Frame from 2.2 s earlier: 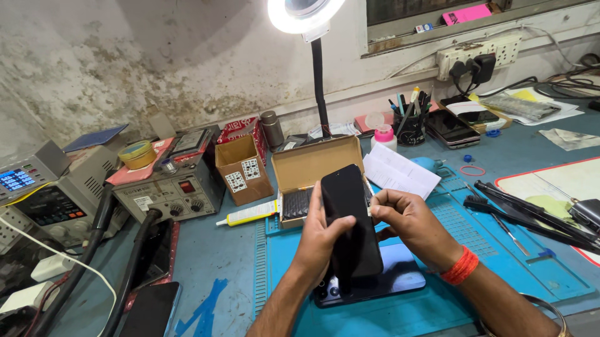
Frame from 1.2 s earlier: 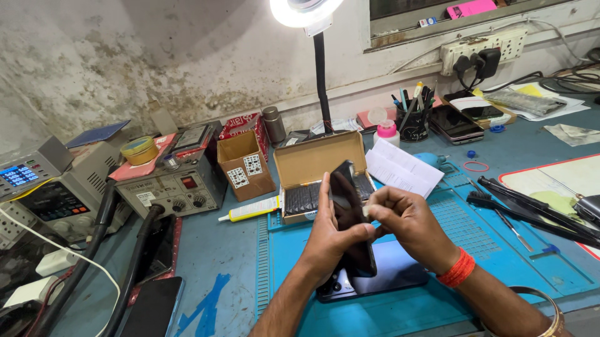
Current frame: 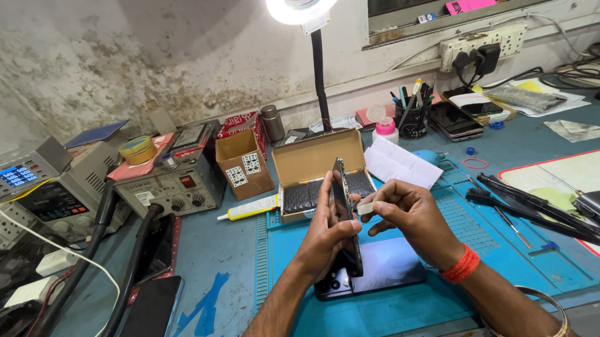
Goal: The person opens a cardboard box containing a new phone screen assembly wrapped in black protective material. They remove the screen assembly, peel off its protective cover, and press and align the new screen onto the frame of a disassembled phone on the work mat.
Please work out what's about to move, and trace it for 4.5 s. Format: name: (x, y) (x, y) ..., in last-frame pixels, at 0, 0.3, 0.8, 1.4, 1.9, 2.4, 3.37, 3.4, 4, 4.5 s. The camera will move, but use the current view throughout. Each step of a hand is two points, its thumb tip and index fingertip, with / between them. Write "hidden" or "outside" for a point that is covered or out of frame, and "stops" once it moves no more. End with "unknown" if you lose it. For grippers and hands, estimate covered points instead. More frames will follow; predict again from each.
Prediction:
black phone with screen assembly: (346, 216) (346, 216) (346, 215) (344, 213) (340, 209) stops
small thin metal pry blade: (366, 209) (372, 211) (365, 218) (363, 224) (364, 226) (366, 216) (369, 199) (369, 199) hidden hidden
left hand: (355, 225)/(330, 174) (354, 225)/(330, 174) (356, 223)/(331, 173) (360, 224)/(319, 169) (359, 220)/(310, 166) stops
right hand: (376, 203)/(377, 208) (381, 203)/(385, 209) (373, 211)/(365, 208) (369, 220)/(362, 215) (369, 219)/(369, 217) (381, 207)/(385, 218) (373, 207)/(362, 190) (373, 208)/(362, 186) (376, 200)/(363, 194) (377, 200)/(366, 195)

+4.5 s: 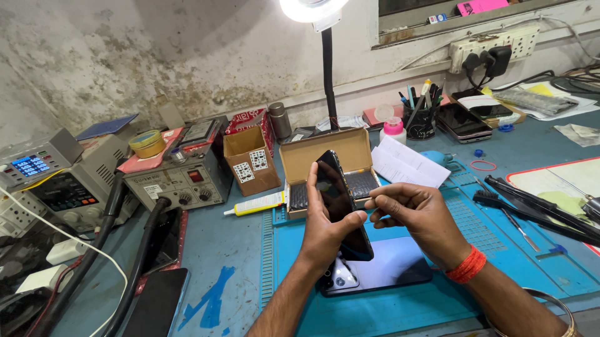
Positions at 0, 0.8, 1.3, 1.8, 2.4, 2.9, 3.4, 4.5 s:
right hand: (382, 199)/(371, 194) (386, 193)/(377, 198) (381, 202)/(370, 188) (378, 206)/(371, 196) (382, 198)/(377, 196) (382, 198)/(381, 194) (388, 194)/(380, 203) (383, 199)/(376, 195)

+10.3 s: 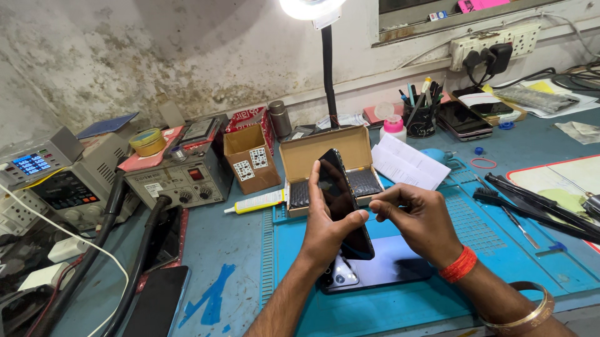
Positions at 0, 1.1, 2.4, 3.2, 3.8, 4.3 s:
left hand: (363, 214)/(318, 161) (364, 215)/(319, 162) (358, 216)/(324, 160) (351, 215)/(319, 163) (336, 202)/(328, 163) (373, 215)/(326, 151)
right hand: (375, 205)/(373, 204) (375, 207)/(374, 196) (381, 198)/(377, 191) (220, 324)/(204, 304) (372, 200)/(370, 193) (378, 205)/(370, 202)

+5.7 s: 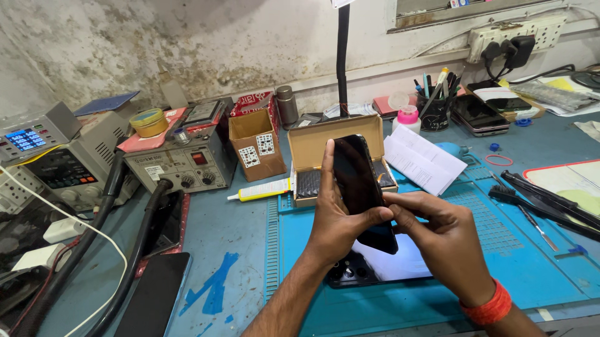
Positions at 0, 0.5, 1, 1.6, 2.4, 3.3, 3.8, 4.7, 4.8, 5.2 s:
black phone with screen assembly: (364, 195) (363, 193) (363, 194) (366, 196) (367, 199) (382, 218) (383, 219) (385, 223) stops
left hand: (391, 214)/(331, 141) (388, 210)/(331, 141) (389, 211)/(333, 141) (392, 215)/(337, 141) (391, 215)/(337, 142) (398, 241)/(366, 150) (397, 242)/(367, 151) (400, 247)/(372, 153) (398, 247)/(371, 154) (403, 247)/(370, 155)
right hand: (394, 212)/(385, 198) (389, 220)/(385, 194) (390, 219)/(383, 197) (396, 211)/(386, 186) (398, 216)/(383, 186) (404, 207)/(393, 205) (405, 207)/(394, 206) (407, 209)/(395, 210) stops

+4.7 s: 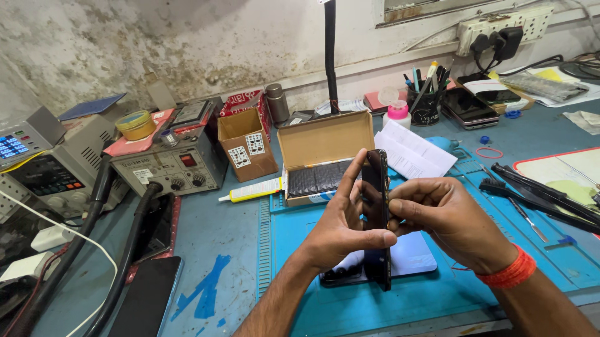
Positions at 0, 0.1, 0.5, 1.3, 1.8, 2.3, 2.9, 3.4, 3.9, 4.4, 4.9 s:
black phone with screen assembly: (378, 219) (378, 219) (379, 219) (381, 221) (380, 220) (376, 221) (377, 221) (368, 204) (366, 202) (362, 198) (357, 193)
left hand: (393, 243)/(364, 149) (391, 243)/(362, 151) (396, 243)/(362, 152) (396, 247)/(366, 152) (389, 244)/(362, 149) (383, 243)/(360, 150) (386, 243)/(361, 150) (395, 230)/(339, 139) (395, 230)/(333, 141) (394, 226)/(326, 143) (393, 220)/(319, 142)
right hand: (399, 204)/(388, 205) (399, 204)/(387, 204) (399, 204)/(388, 206) (401, 207)/(391, 208) (397, 205)/(385, 206) (393, 220)/(380, 206) (393, 221)/(380, 209) (398, 217)/(387, 212) (399, 214)/(391, 212) (402, 216)/(390, 206) (395, 223)/(387, 204)

